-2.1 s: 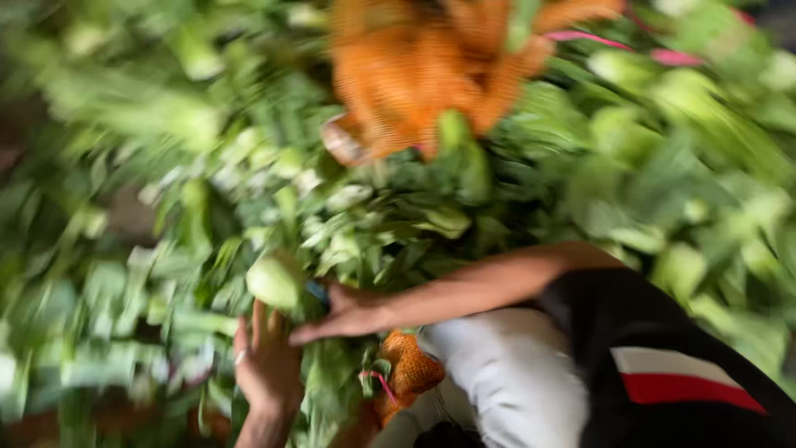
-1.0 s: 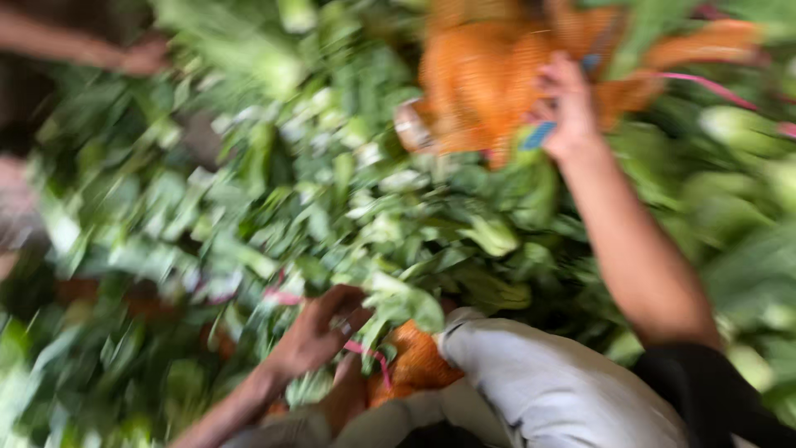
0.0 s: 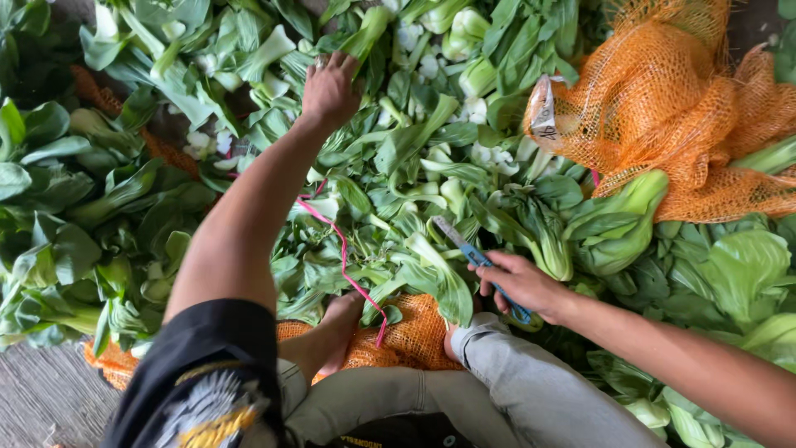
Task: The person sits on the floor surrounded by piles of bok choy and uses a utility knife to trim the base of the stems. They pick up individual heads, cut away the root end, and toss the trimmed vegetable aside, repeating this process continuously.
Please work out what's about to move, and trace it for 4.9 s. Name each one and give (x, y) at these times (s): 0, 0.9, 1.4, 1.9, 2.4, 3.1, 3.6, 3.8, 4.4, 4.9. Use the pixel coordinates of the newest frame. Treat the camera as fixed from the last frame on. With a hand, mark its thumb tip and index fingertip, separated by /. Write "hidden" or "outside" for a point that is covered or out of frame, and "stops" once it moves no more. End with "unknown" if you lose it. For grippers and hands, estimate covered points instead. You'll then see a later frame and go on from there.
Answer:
blue utility knife: (480, 263) (560, 121) (505, 203) (450, 231) (508, 166) (433, 208) (537, 186) (526, 181) (493, 131) (527, 232)
small bok choy head: (361, 40) (607, 165) (492, 362) (392, 309) (428, 332) (477, 320) (471, 257) (434, 273) hidden hidden
left hand: (362, 82)/(361, 57) (465, 182)/(525, 101) (445, 257)/(457, 200) (404, 233)/(386, 196) (418, 247)/(398, 205) (421, 282)/(408, 229) (404, 301)/(397, 243) (439, 281)/(443, 240) (403, 337)/(408, 306) (370, 296)/(385, 276)
right hand: (480, 270)/(471, 272) (515, 153)/(525, 127) (468, 260)/(473, 210) (474, 248)/(477, 220) (511, 175)/(512, 178) (427, 261)/(430, 237) (509, 222)/(515, 211) (505, 200)/(512, 188) (468, 146)/(470, 147) (523, 241)/(526, 247)

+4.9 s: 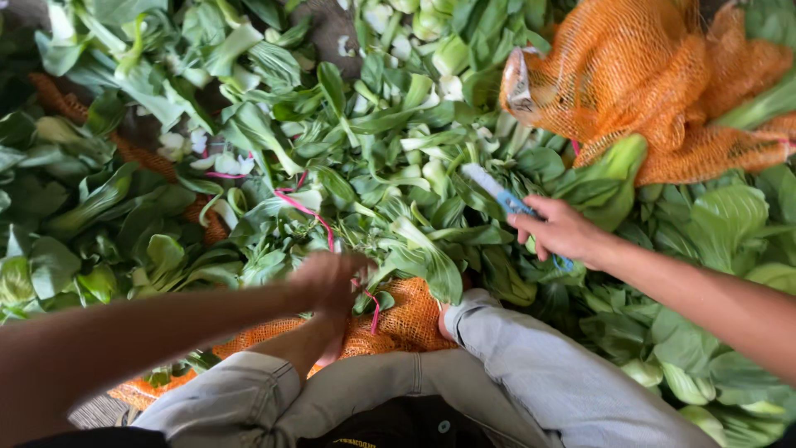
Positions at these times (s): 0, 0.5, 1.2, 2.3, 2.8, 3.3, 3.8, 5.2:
blue utility knife: (514, 208) (594, 185) (553, 228) (532, 178) (606, 158) (501, 177) (511, 182) (514, 189)
plump bok choy head: hidden hidden hidden (440, 7) (386, 99) (452, 134) (468, 156) (484, 164)
left hand: (361, 286)/(376, 265) (504, 141)/(499, 102) (437, 168)/(433, 139) (478, 62)/(446, 24) (408, 112)/(370, 57) (491, 162)/(454, 103) (490, 194)/(471, 124) (499, 197)/(482, 134)
right hand: (511, 217)/(514, 224) (585, 196)/(572, 196) (520, 261)/(561, 230) (522, 203)/(521, 187) (630, 168)/(580, 183) (516, 188)/(534, 180) (519, 197)/(539, 181) (518, 200)/(559, 190)

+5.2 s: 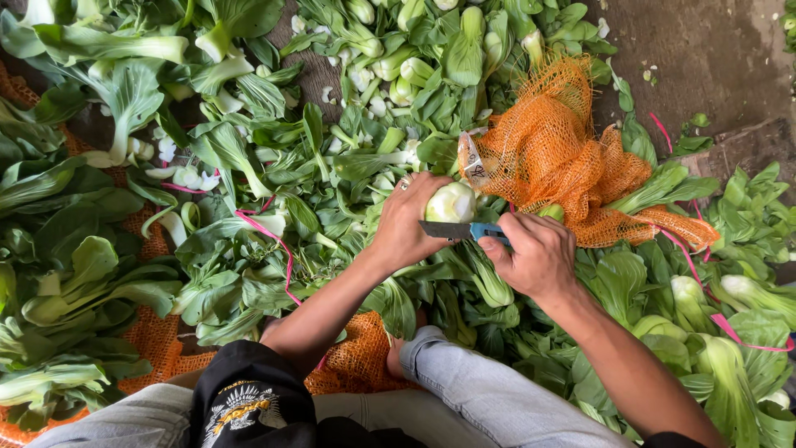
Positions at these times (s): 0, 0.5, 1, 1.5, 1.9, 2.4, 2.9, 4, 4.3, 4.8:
blue utility knife: (474, 230) (483, 201) (568, 167) (511, 173) (532, 196) (526, 240) (670, 240) (474, 99) (497, 78) (492, 225)
plump bok choy head: (449, 208) (447, 206) (437, 206) (424, 170) (425, 169) (483, 231) hidden hidden hidden hidden
large bok choy head: (465, 47) (465, 47) (465, 47) (465, 47) (465, 47) (465, 47) (465, 47) (459, 62) (476, 51) (445, 190)
left hand: (459, 237)/(450, 183) (454, 235)/(444, 187) (457, 237)/(457, 192) (413, 143)/(421, 133) (440, 185)/(406, 148) (376, 167)/(394, 167) (378, 172)/(391, 165) (355, 160)/(362, 157) (350, 146)/(357, 144) (405, 188)/(410, 175)
right hand: (478, 238)/(507, 235) (489, 207)/(515, 210) (581, 159)/(552, 195) (510, 188)/(516, 176) (512, 217)/(500, 201) (503, 241)/(497, 241) (646, 226)/(645, 222) (435, 92)/(469, 103) (463, 73)/(485, 72) (471, 260)/(477, 200)

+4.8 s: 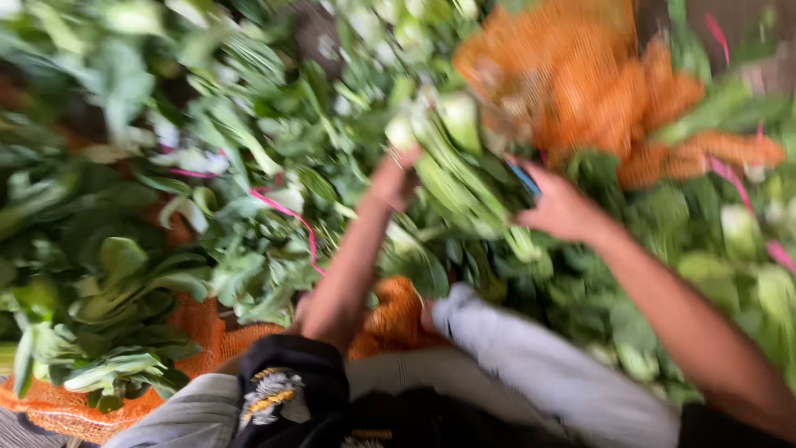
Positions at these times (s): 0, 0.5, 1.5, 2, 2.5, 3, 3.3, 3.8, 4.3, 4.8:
blue utility knife: (525, 178) (530, 115) (559, 158) (542, 164) (617, 111) (542, 119) (504, 177) (506, 172) (612, 104) (551, 140)
large bok choy head: (470, 143) (372, 121) (504, 169) (507, 160) (528, 137) (467, 154) (470, 151) (471, 158) (495, 177) (488, 172)
leafy pale-stemmed bok choy head: (435, 174) (419, 157) (381, 119) stops
left hand: (424, 143)/(427, 126) (414, 146)/(353, 75) (483, 196)/(494, 132) (473, 216)/(483, 171) (434, 231)/(426, 160) (499, 174)/(457, 126) (492, 176)/(447, 112) (488, 179)/(449, 129) (517, 208)/(482, 140) (500, 201)/(472, 141)
right hand: (503, 218)/(507, 151) (551, 146)/(551, 114) (510, 198)/(528, 153) (499, 201)/(530, 149) (553, 159)/(574, 114) (554, 145)/(544, 128) (530, 198)/(539, 177) (527, 190)/(535, 172) (631, 114)/(598, 118) (515, 168)/(514, 143)

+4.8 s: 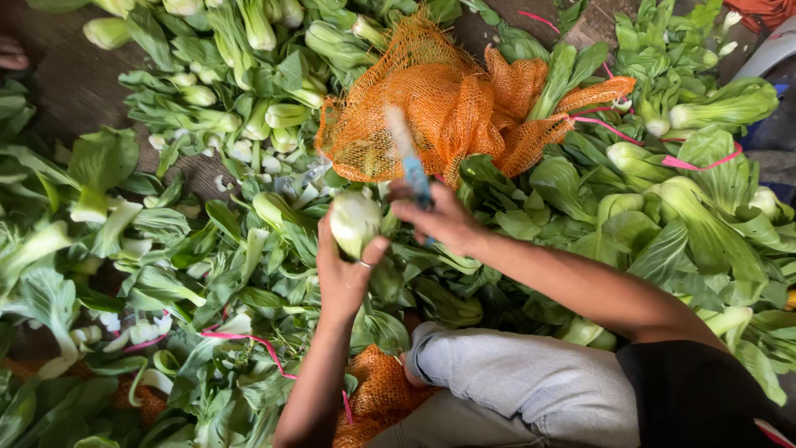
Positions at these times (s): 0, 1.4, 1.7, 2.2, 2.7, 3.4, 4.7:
blue utility knife: (412, 172) (397, 228) (394, 229) (395, 245) (416, 185) (445, 161) (653, 112)
leafy pale-stemmed bok choy head: (286, 224) (329, 234) (348, 255) (363, 250) (388, 254) (416, 200) (745, 7)
left hand: (384, 243)/(346, 205) (320, 246)/(326, 195) (367, 268)/(340, 202) (384, 279)/(367, 231) (358, 226)/(368, 200) (428, 270)/(401, 198) (291, 221)/(267, 208)
right hand: (394, 207)/(389, 187) (415, 230)/(423, 220) (408, 233)/(408, 214) (407, 250)/(404, 219) (418, 225)/(406, 195) (424, 211)/(429, 180) (680, 68)/(665, 77)

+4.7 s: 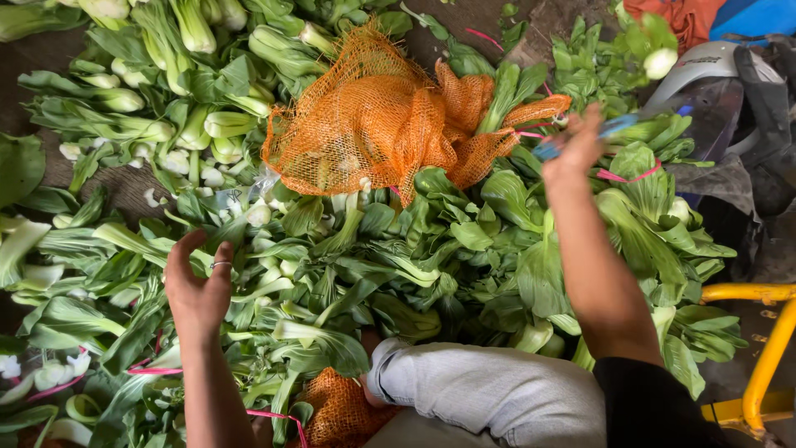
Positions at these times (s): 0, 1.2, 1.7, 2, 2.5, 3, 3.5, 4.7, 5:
blue utility knife: (580, 137) (425, 201) (447, 187) (449, 187) (454, 192) (410, 231) (407, 225) (397, 251) (403, 257)
round-based bok choy head: hidden hidden hidden hidden (205, 158) (198, 266) (206, 241) (351, 273) (348, 268)
right hand: (600, 99)/(588, 106) (434, 209)/(421, 209) (456, 199)/(443, 198) (456, 203)/(444, 201) (461, 200)/(449, 199) (418, 245)/(408, 243) (387, 262)/(385, 242) (370, 293)/(368, 252) (379, 277)/(384, 250)

